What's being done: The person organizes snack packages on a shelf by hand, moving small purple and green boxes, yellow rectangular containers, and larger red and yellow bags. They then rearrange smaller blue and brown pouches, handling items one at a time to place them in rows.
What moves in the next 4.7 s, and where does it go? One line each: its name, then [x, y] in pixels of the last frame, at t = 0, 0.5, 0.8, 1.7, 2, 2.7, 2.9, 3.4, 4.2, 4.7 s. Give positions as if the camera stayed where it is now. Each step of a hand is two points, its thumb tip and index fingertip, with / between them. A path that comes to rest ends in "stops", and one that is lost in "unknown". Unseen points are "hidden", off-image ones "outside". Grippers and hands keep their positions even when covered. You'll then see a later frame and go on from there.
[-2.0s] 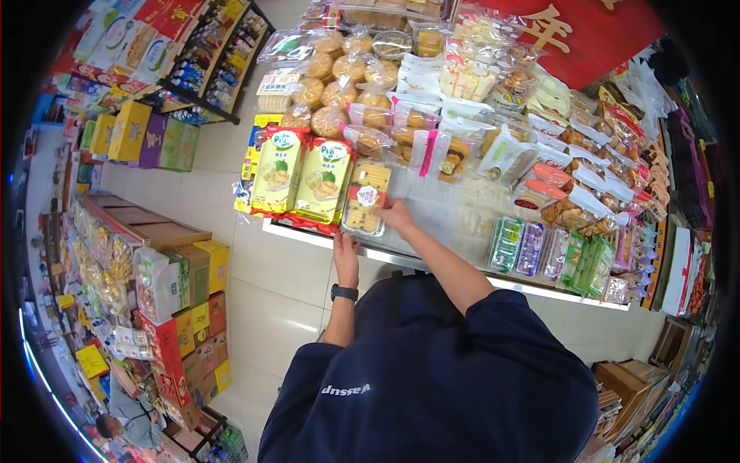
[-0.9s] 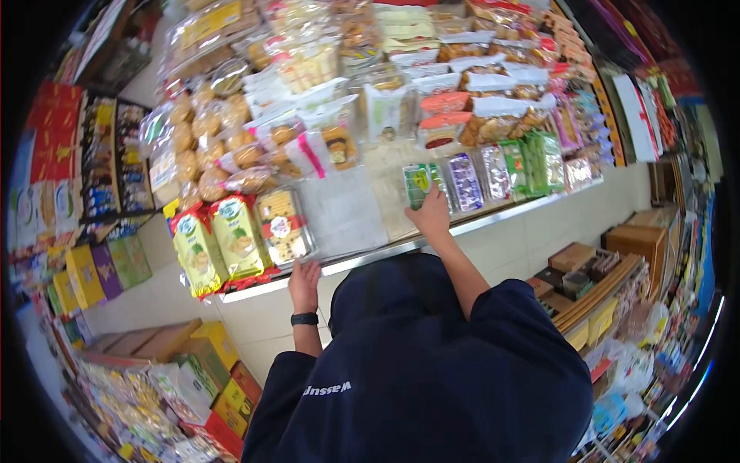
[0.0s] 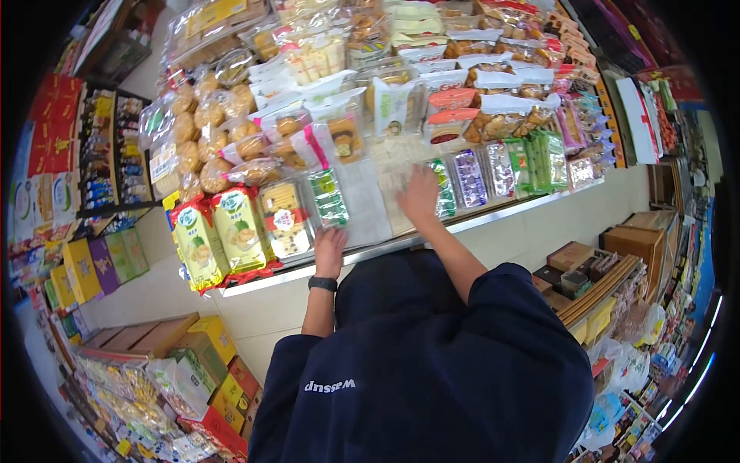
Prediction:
small green snack box: [441, 189] [372, 189] [324, 200] [327, 201] hidden hidden hidden hidden hidden hidden
small green snack box: hidden [435, 190] [435, 190] [423, 185] [324, 198] stops
small purple snack box: [469, 178] [469, 178] [469, 178] [469, 178] [469, 178] [469, 178] [468, 173] [362, 188] [355, 190] [355, 192]
left hand: [332, 231]/[322, 226] [329, 232]/[333, 227] [319, 234]/[335, 228] [321, 230]/[328, 221] [317, 233]/[329, 225] [319, 227]/[329, 219] [319, 224]/[330, 219] [326, 223]/[335, 221] [325, 225]/[337, 224] [337, 223]/[348, 224]
right hand: [400, 192]/[416, 165] [364, 211]/[387, 172] [315, 216]/[332, 176] [407, 200]/[437, 174] [319, 221]/[338, 178] [435, 180]/[456, 161] [459, 186]/[483, 167] [354, 204]/[378, 167] [348, 199]/[369, 168] [454, 187]/[481, 166]

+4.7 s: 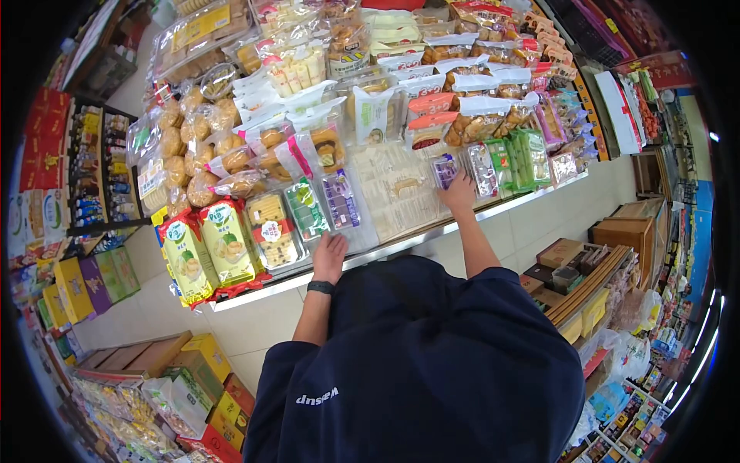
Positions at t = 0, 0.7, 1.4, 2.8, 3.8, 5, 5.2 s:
small purple snack box: [447, 176] [338, 197] [339, 202] hidden hidden hidden hidden
small purple snack box: hidden [448, 182] [445, 177] [337, 201] stops
small maroon snack box: [481, 170] [481, 170] [481, 170] [482, 163] [373, 188] stops
left hand: [324, 232]/[335, 234] [332, 233]/[341, 231] [332, 233]/[340, 231] [347, 234]/[352, 232] [379, 222]/[385, 218] [370, 223]/[381, 222] [370, 221]/[384, 218]
right hand: [437, 191]/[463, 168] [328, 213]/[351, 177] [435, 190]/[457, 166] [477, 177]/[498, 154] [382, 200]/[392, 166] [367, 200]/[383, 161] [363, 202]/[383, 165]

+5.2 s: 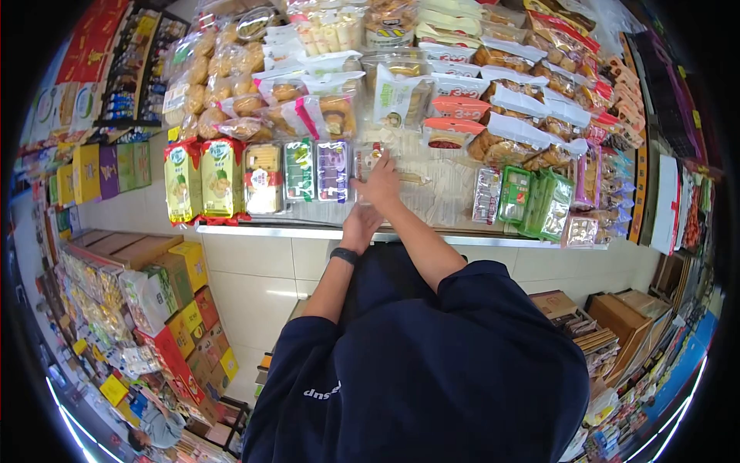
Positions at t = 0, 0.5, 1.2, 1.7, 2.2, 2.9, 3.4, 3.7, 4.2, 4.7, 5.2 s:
small maroon snack box: [487, 194] [485, 191] [468, 189] [367, 172] [370, 175] [370, 175] hidden hidden hidden hidden hidden
small maroon snack box: hidden hidden [486, 193] [486, 193] [486, 193] [479, 189] [372, 175] stops
bright green snack tray: [515, 194] [515, 194] [515, 194] [515, 194] [515, 194] [515, 194] [515, 194] [515, 194] [515, 194] [513, 188] [423, 184]
left hand: [355, 202]/[373, 203] [363, 199]/[369, 203] [362, 203]/[364, 206] [363, 208]/[375, 209] [360, 202]/[369, 203] [359, 206]/[367, 206] [355, 206]/[364, 205] [354, 207]/[364, 205] [370, 207]/[381, 214] [395, 209]/[406, 214] [407, 221]/[414, 221]
right hand: [354, 181]/[389, 152] [477, 199]/[504, 185] [452, 197]/[485, 179] [357, 185]/[383, 149] [426, 184]/[444, 165] [462, 195]/[493, 180] [362, 185]/[398, 152] [361, 188]/[389, 151] [423, 205]/[436, 191] [498, 198]/[529, 184] [416, 200]/[448, 165]

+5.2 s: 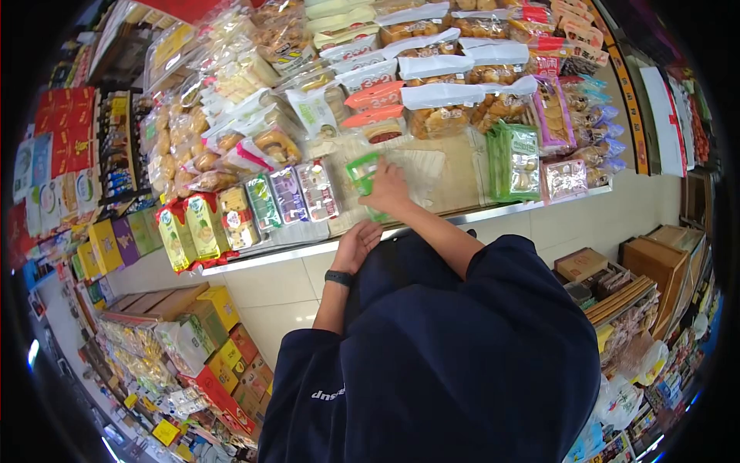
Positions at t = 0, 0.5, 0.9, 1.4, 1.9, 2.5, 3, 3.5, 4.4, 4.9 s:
bright green snack tray: [370, 182] [350, 180] stops
light green pastry pack: [520, 161] [520, 161] [520, 161] [517, 156] [401, 170] [392, 169] [392, 176] [392, 176] hidden hidden
light green pastry pack: hidden hidden hidden hidden [513, 163] [513, 163] [513, 163] [512, 160] [388, 172] [395, 174]
left hand: [361, 222]/[371, 220] [353, 214]/[363, 212] [366, 211]/[374, 210] [367, 214]/[375, 211] [353, 215]/[363, 214] [342, 220]/[355, 218] [367, 215]/[378, 215] [395, 206]/[402, 205] [380, 206]/[393, 211] [407, 204]/[419, 208]
right hand: [364, 200]/[386, 156] [350, 194]/[374, 159] [473, 168]/[496, 149] [507, 165]/[543, 144] [391, 185]/[415, 148] [379, 183]/[404, 150] [431, 167]/[451, 144] [500, 167]/[531, 146] [393, 180]/[410, 147] [496, 176]/[521, 154]

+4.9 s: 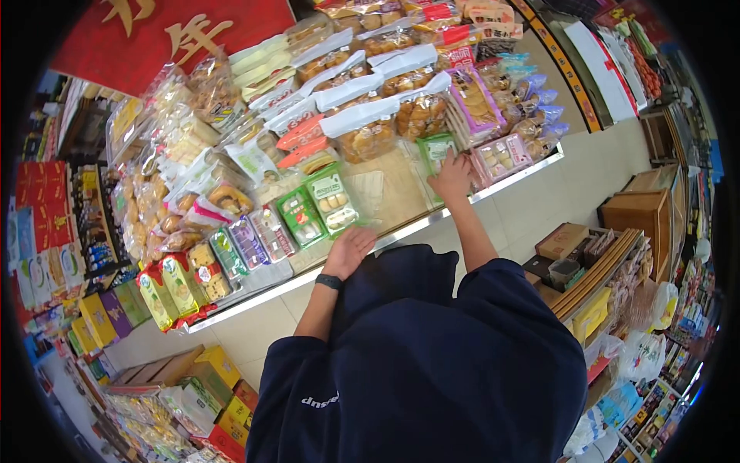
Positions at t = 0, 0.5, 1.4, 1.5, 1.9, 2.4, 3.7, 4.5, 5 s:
light green pastry pack: [441, 163] [366, 192] [332, 195] [332, 195] [332, 195] hidden hidden hidden hidden
light green pastry pack: hidden [444, 166] [445, 163] [443, 161] [435, 162] [340, 189] [334, 194] stops
left hand: [352, 226]/[367, 228] [350, 222]/[361, 220] [339, 227]/[353, 223] [344, 227]/[359, 224] [352, 225]/[366, 221] [347, 228]/[362, 226] [373, 233]/[388, 232] [483, 167]/[480, 166] [488, 167]/[482, 164]
right hand: [434, 177]/[452, 150] [365, 207]/[381, 165] [427, 178]/[446, 153] [425, 177]/[445, 151] [423, 181]/[438, 151] [345, 207]/[356, 165] [376, 204]/[395, 177] [528, 158]/[537, 141] [518, 165]/[527, 141]

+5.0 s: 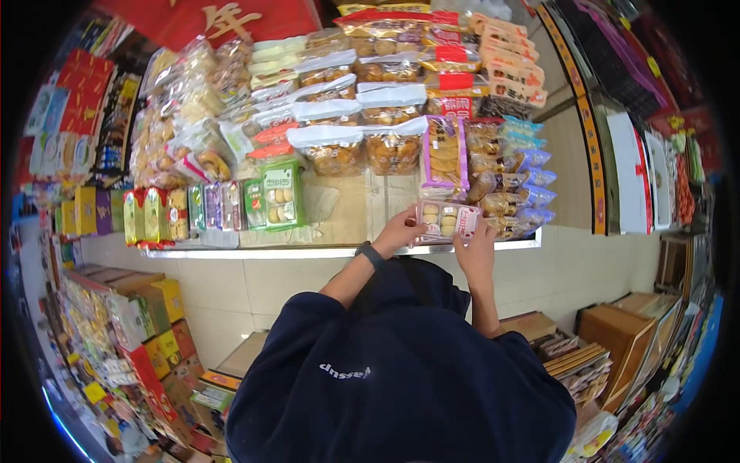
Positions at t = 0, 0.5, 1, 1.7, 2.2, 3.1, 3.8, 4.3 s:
pink pastry pack: [447, 221] [364, 214] [347, 215] [336, 189] [334, 191] hidden hidden hidden
pink pastry pack: hidden [446, 225] [446, 225] [440, 225] [401, 218] [329, 188] [329, 188] hidden
pink pastry pack: hidden hidden hidden hidden [444, 224] [434, 223] [364, 203] [326, 189]
left hand: [426, 225]/[424, 221] [341, 227]/[339, 223] [315, 209]/[326, 206] [315, 196]/[321, 193] [324, 206]/[335, 208] [324, 201]/[335, 201] [320, 210]/[330, 208] [323, 210]/[331, 208]
right hand: [459, 235]/[482, 214] [379, 233]/[391, 204] [365, 236]/[378, 220] [438, 238]/[444, 207] [403, 239]/[402, 202] [425, 237]/[423, 208] [370, 222]/[366, 186] [339, 199]/[341, 169]

